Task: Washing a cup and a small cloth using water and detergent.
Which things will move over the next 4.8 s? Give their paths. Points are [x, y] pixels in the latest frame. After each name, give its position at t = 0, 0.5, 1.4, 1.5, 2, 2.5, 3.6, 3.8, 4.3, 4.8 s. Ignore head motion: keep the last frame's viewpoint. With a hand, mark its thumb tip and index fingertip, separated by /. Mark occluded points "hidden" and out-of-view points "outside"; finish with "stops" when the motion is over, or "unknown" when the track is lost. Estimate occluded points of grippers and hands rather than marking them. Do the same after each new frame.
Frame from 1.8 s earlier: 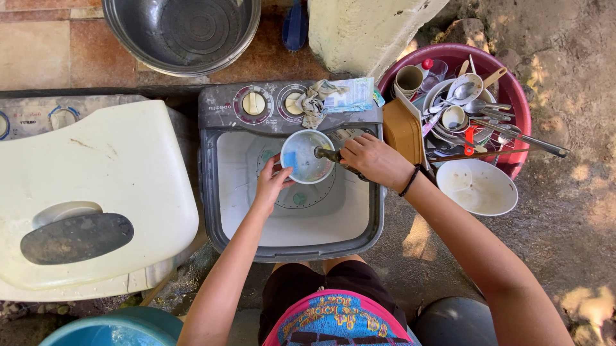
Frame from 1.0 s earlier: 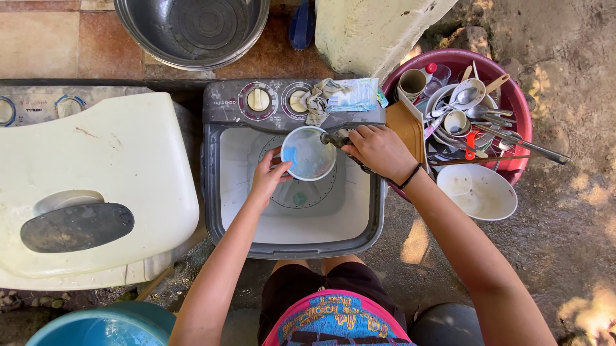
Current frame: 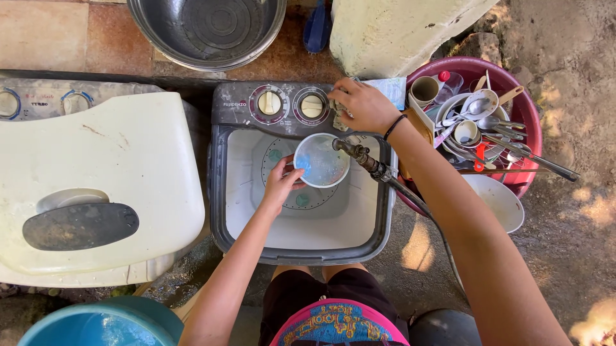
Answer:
small white plastic cup: [321, 161] [319, 159] [317, 163] [317, 162] [317, 165] [311, 165] [318, 162] [318, 161] [274, 185] [241, 177]
cream washing machine selector knob: [311, 106] [306, 104] [311, 108] [310, 107] [313, 112] [311, 105] [298, 102] stops
left hand: [301, 169]/[299, 156] [299, 169]/[296, 156] [296, 172]/[295, 160] [296, 171]/[294, 160] [297, 175]/[294, 162] [292, 176]/[289, 165] [297, 174]/[295, 161] [297, 174]/[294, 160] [257, 201]/[250, 187] [221, 200]/[219, 187]
right hand: [344, 115]/[331, 99] [302, 110]/[309, 108] [319, 108]/[318, 106] [319, 107]/[317, 105] [285, 110]/[279, 109] [306, 113]/[319, 106] [311, 115]/[322, 109] [343, 159]/[349, 159] [349, 151]/[353, 140] [356, 144]/[363, 141]

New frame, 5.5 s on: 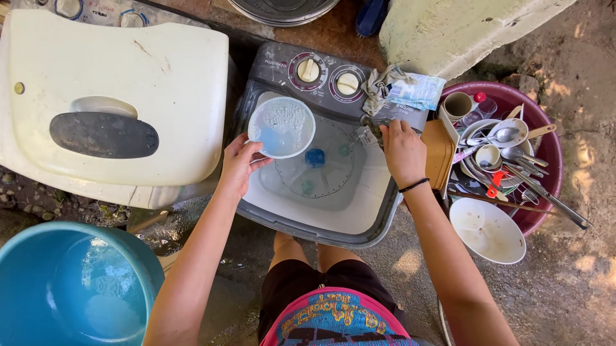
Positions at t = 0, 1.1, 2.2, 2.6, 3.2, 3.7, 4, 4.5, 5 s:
small white plastic cup: [282, 128] [256, 171] outside [116, 320] [214, 189] [266, 134] [271, 120] [277, 108] [285, 99]
cream washing machine selector knob: [347, 84] [347, 84] [347, 84] [347, 84] [347, 84] [352, 80] [358, 83] stops
left hand: [259, 143]/[262, 135] [232, 195]/[231, 178] outside outside/[105, 343] [194, 219]/[197, 201] [246, 158]/[246, 145] [249, 142]/[251, 129] [253, 127]/[256, 116] [261, 117]/[265, 109]
right hand: [382, 127]/[393, 134] [289, 164]/[281, 162] [224, 260]/[203, 248] [237, 244]/[214, 228] [371, 121]/[363, 117] [360, 87]/[358, 75] [363, 82]/[351, 72] [370, 84]/[355, 74] [355, 84]/[365, 82]

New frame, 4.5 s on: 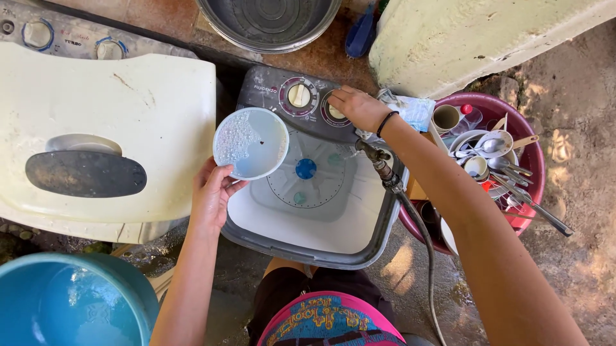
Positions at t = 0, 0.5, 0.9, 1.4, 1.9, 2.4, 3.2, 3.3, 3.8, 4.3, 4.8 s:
small white plastic cup: [251, 143] [259, 135] [258, 132] [250, 128] [252, 128] [252, 124] [261, 124] [261, 123] [266, 123] [269, 123] [262, 117]
left hand: [227, 166]/[230, 151] [235, 155]/[239, 145] [233, 154]/[237, 139] [227, 151]/[231, 137] [228, 150]/[232, 139] [229, 145]/[232, 134] [237, 142]/[240, 132] [237, 141]/[240, 131] [241, 141]/[245, 132] [243, 141]/[247, 133] [237, 137]/[241, 127]
right hand: [346, 110]/[331, 101] [332, 110]/[341, 107] [335, 97]/[344, 107] [342, 112]/[337, 105] [336, 112]/[340, 104] [374, 100]/[380, 100] [339, 107]/[327, 99] [338, 109]/[327, 101] [338, 99]/[332, 91] [328, 111]/[339, 109] [327, 111]/[341, 102]

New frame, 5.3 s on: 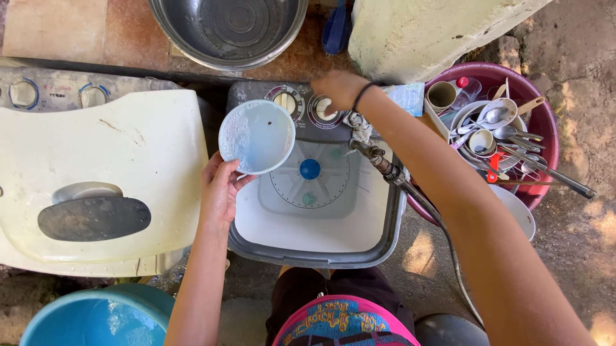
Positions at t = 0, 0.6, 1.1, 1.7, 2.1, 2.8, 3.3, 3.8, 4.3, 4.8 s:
small white plastic cup: [257, 136] [259, 132] [227, 127] [261, 103] [236, 88] [245, 103] [293, 102] [328, 92] [310, 91] [338, 97]
small crumpled gray cloth: [358, 121] [358, 121] [358, 121] [358, 121] [358, 121] [358, 121] [358, 121] [358, 121] [373, 108] [414, 118]
Ariel detergent sachet: [403, 99] [403, 99] [403, 99] [403, 99] [403, 99] [403, 99] [411, 100] [469, 91] [401, 136] [434, 137]
left hand: [235, 160]/[237, 147] [237, 155]/[240, 144] [208, 155]/[210, 143] [237, 128]/[241, 119] [215, 116]/[217, 105] [222, 128]/[224, 116] [267, 123]/[269, 114] [303, 110]/[304, 100] [285, 109]/[286, 101] [313, 112]/[315, 106]
right hand: [334, 109]/[318, 90] [379, 131]/[385, 129] [389, 153]/[393, 152] [396, 156]/[400, 155] [414, 151]/[418, 151] [426, 123]/[432, 122] [407, 105]/[427, 96] [464, 102]/[472, 106] [372, 129]/[372, 94] [417, 120]/[429, 114]

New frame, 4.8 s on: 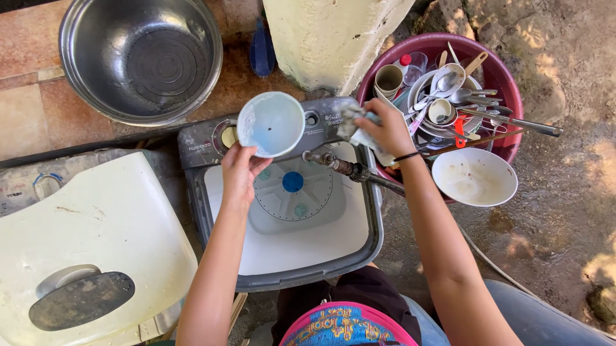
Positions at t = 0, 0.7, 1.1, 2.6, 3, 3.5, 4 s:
small white plastic cup: [270, 124] [284, 111] [318, 115] [334, 123] stops
small crumpled gray cloth: [354, 119] [358, 91] [385, 117] [231, 136] stops
Ariel detergent sachet: [371, 137] [376, 118] [403, 147] [344, 169] [336, 169] [364, 149] [367, 142]
left hand: [252, 145]/[254, 137] [266, 132]/[270, 126] [296, 127]/[301, 124] [276, 155]/[258, 140] [323, 160]/[328, 154] [352, 153]/[347, 138] [360, 160]/[349, 136]
right hand: [357, 121]/[366, 112] [370, 91]/[381, 91] [398, 121]/[405, 123] [353, 137]/[354, 136] [365, 161]/[358, 153] [362, 176]/[371, 149] [368, 178]/[372, 147]

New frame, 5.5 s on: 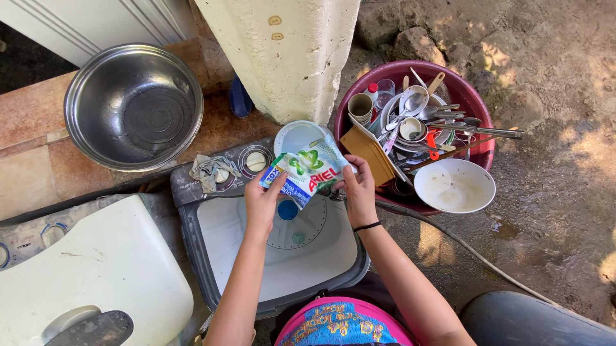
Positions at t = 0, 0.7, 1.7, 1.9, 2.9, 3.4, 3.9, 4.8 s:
Ariel detergent sachet: [308, 172] [298, 187] [269, 211] [280, 209] [314, 174] [317, 157] [333, 127] [314, 127]
thin strip of sachet wrapper: hidden hidden [217, 193] [208, 185] [235, 118] [221, 126] stops
left hand: [284, 174]/[285, 168] [263, 193]/[264, 191] [238, 191]/[240, 190] [220, 179]/[225, 182] [241, 130]/[214, 114] [290, 161]/[286, 159] [284, 154]/[281, 149] [277, 160]/[275, 153]
right hand: [349, 164]/[345, 161] [300, 189]/[314, 165] [291, 219]/[280, 208] [303, 218]/[290, 204] [331, 182]/[323, 167] [331, 151]/[342, 131] [329, 146]/[336, 135] [318, 138]/[334, 128]

